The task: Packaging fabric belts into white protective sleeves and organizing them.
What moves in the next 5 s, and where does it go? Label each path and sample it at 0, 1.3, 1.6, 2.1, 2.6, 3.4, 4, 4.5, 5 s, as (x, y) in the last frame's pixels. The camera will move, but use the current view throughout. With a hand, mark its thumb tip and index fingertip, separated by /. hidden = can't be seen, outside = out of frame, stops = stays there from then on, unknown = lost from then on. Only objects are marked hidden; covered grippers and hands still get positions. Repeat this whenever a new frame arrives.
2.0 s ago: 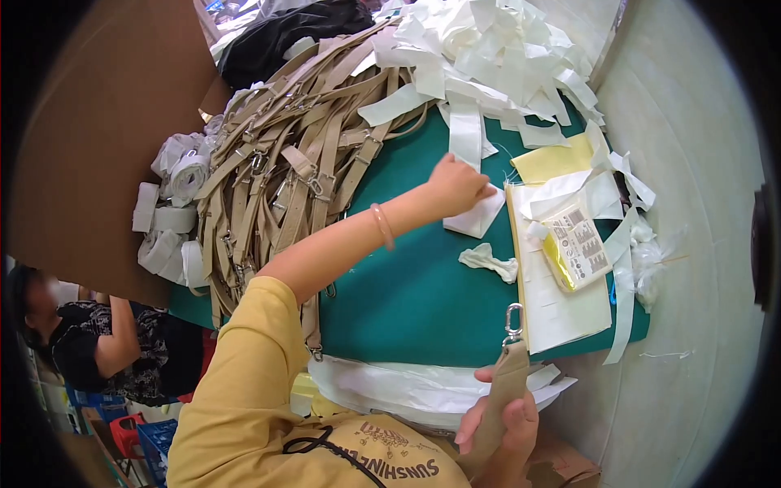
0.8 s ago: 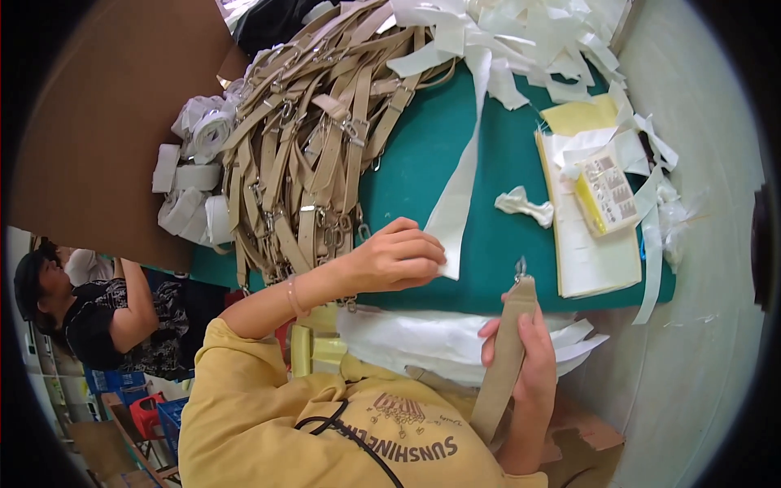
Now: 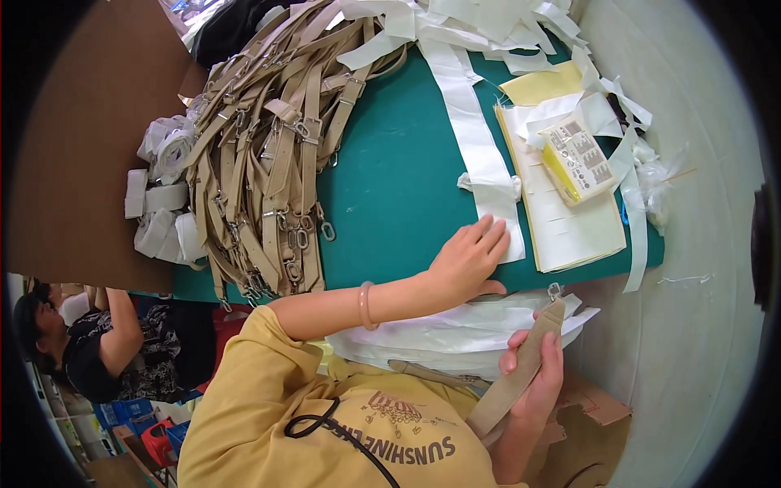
tan fabric belt with metal clasps: (522, 366) (452, 318) (446, 317) (455, 313) (460, 338) (468, 367) (465, 368) (476, 371) (456, 372)
long white protective sleeve: (476, 152) (411, 187) (413, 179) (431, 176) (442, 182) (445, 187) (445, 183) (444, 191) (444, 192)
left hand: (500, 277)/(505, 241) (397, 228)/(391, 213) (479, 169)/(482, 157) (418, 289)/(423, 278) (418, 298)/(434, 292) (432, 301)/(422, 292) (446, 312)/(436, 294) (436, 322)/(440, 297) (432, 306)/(430, 298)
right hand: (552, 332)/(537, 311) (424, 285)/(436, 273) (421, 283)/(436, 289) (444, 263)/(447, 267) (453, 282)/(449, 292) (482, 332)/(464, 327) (467, 341)/(453, 337) (482, 342)/(466, 343) (454, 349)/(442, 349)

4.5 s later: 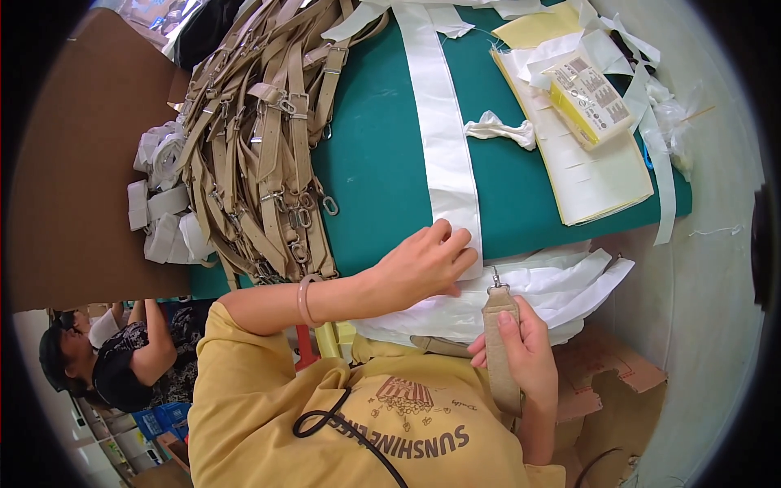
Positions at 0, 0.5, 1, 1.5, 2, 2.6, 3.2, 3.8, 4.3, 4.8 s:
tan fabric belt with metal clasps: (500, 342) (478, 344) (486, 348) (484, 346) (507, 314) (496, 325) (496, 325) (494, 327) (493, 326) (488, 319)
long white protective sleeve: (444, 146) (444, 147) (442, 141) (446, 145) (442, 128) (448, 159) (447, 158) (446, 158) (446, 160) (444, 151)
left hand: (454, 290)/(455, 262) (447, 273)/(444, 265) (445, 265)/(443, 260) (455, 268)/(450, 260) (439, 220)/(433, 213) (451, 300)/(451, 288) (456, 299)/(453, 278) (452, 294)/(454, 282) (452, 297)/(450, 281) (465, 240)/(464, 231)
right hand: (504, 309)/(488, 310) (474, 319)/(462, 320) (485, 316)/(472, 323) (485, 315)/(470, 316) (521, 265)/(500, 251) (520, 278)/(499, 264) (522, 277)/(499, 268) (520, 277)/(497, 269) (517, 277)/(495, 267) (510, 265)/(489, 253)

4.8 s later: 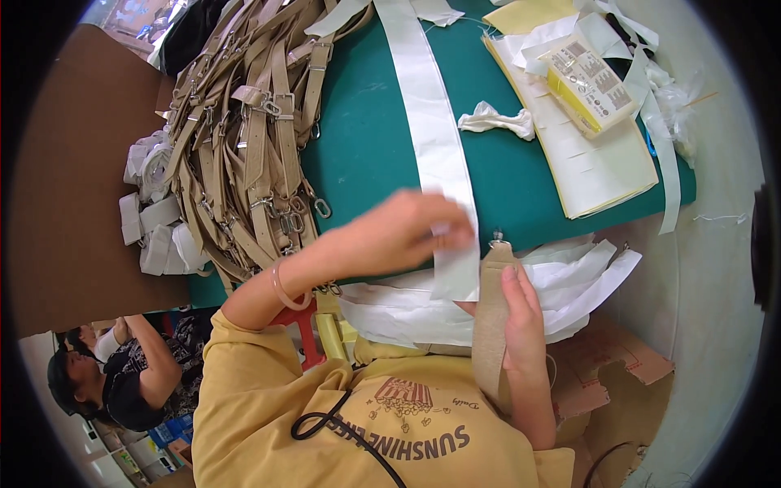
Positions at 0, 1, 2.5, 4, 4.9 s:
tan fabric belt with metal clasps: (491, 320) (485, 292) (445, 271) (463, 286) (470, 286)
long white protective sleeve: (437, 146) (394, 76) (390, 113) (392, 113) (404, 110)
left hand: (463, 240)/(462, 229) (452, 56)/(424, 28) (389, 171)/(365, 162) (428, 217)/(426, 218) (447, 220)/(451, 219)
right hand: (511, 264)/(489, 250) (502, 236)/(468, 231) (444, 188)/(426, 194) (489, 234)/(467, 220) (498, 232)/(474, 216)

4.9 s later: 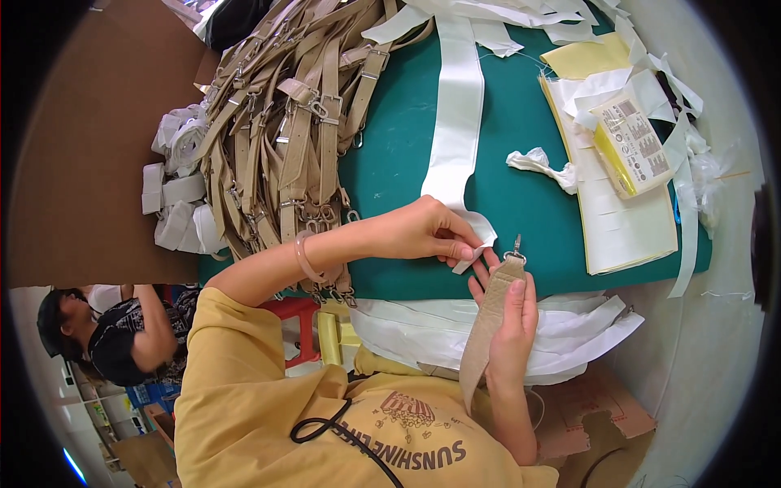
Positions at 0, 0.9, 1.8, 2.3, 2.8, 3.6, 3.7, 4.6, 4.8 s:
tan fabric belt with metal clasps: (486, 323) (483, 362) (487, 368) (469, 377) (476, 371) (494, 377) (501, 372) stops
long white protective sleeve: (455, 140) (458, 152) (457, 165) (461, 190) (450, 185) (454, 192) (447, 199) (474, 177) (495, 173)
left hand: (477, 256)/(479, 255) (469, 279)/(475, 268) (468, 306)/(473, 298) (439, 313)/(438, 303) (475, 268)/(506, 266) (473, 316)/(468, 344) (474, 321)/(463, 350) (477, 298)/(474, 298) (482, 301)/(479, 299)
right hand: (523, 278)/(502, 257) (488, 317)/(471, 318) (483, 318)/(488, 325) (472, 336)/(473, 336) (475, 385)/(472, 386) (502, 374)/(490, 383) (502, 373)/(493, 385) (511, 356)/(494, 379) (508, 352)/(494, 374)

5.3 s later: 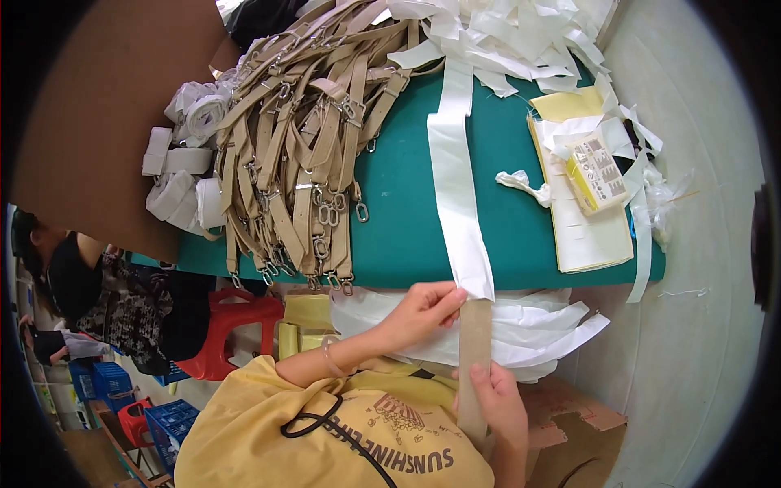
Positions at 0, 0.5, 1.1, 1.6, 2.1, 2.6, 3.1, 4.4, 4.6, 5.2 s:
tan fabric belt with metal clasps: (475, 354) (493, 359) (523, 332) (283, 442) (250, 408) (365, 332) (536, 375) (513, 341) (516, 318) (505, 305)
long white protective sleeve: (454, 183) (442, 178) (449, 179) (356, 347) (232, 387) (267, 341) (375, 290) (445, 319) (438, 323) (421, 299)
left hand: (461, 287)/(454, 314) (466, 298)/(510, 287) (469, 282)/(506, 263) (237, 470)/(245, 443) (204, 395)/(203, 364) (318, 382)/(316, 315) (381, 328)/(424, 235) (445, 361)/(475, 271) (447, 359)/(469, 269) (426, 324)/(444, 247)
right hand: (484, 353)/(465, 364) (499, 357)/(481, 374) (524, 369)/(544, 344) (367, 449)/(315, 434) (315, 438)/(242, 413) (522, 433)/(382, 390) (711, 410)/(656, 422) (512, 352)/(521, 310) (516, 343)/(516, 324) (509, 356)/(532, 307)

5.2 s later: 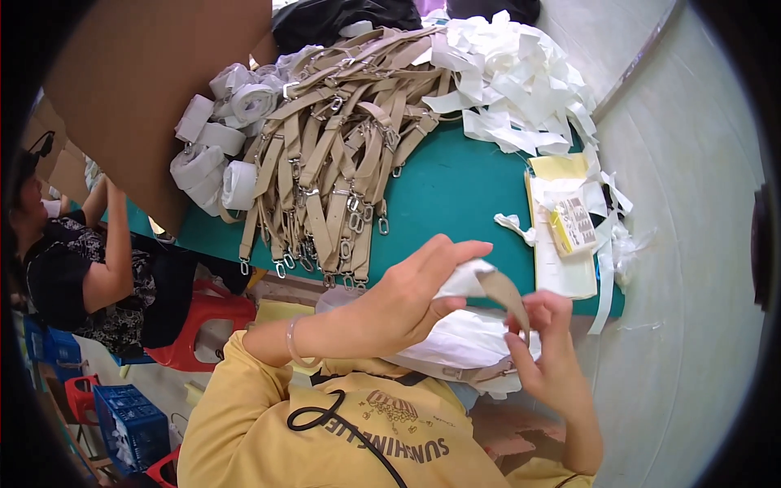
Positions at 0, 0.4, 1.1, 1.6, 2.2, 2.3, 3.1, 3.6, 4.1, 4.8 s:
tan fabric belt with metal clasps: (509, 296) (494, 326) (508, 290) (529, 297) (524, 253) (557, 270) (543, 272) hidden hidden hidden
long white protective sleeve: (464, 281) (466, 288) (472, 277) (474, 283) (496, 272) (488, 258) (553, 259) (528, 341) (477, 315) hidden
left hand: (460, 303)/(488, 244) (468, 300)/(487, 259) (464, 300)/(486, 250) (467, 304)/(492, 244) (482, 281)/(503, 248) (482, 272)/(502, 238) (531, 275)/(551, 243) (426, 338)/(451, 311) (427, 299)/(449, 262) (367, 118)/(356, 92)
right hand: (509, 337)/(530, 295) (494, 352)/(517, 305) (517, 328)/(540, 298) (574, 320)/(572, 301) (570, 298)/(572, 284) (581, 292)/(586, 273) (564, 279)/(565, 266) (650, 358)/(649, 357) (518, 240)/(524, 226) (373, 120)/(377, 134)

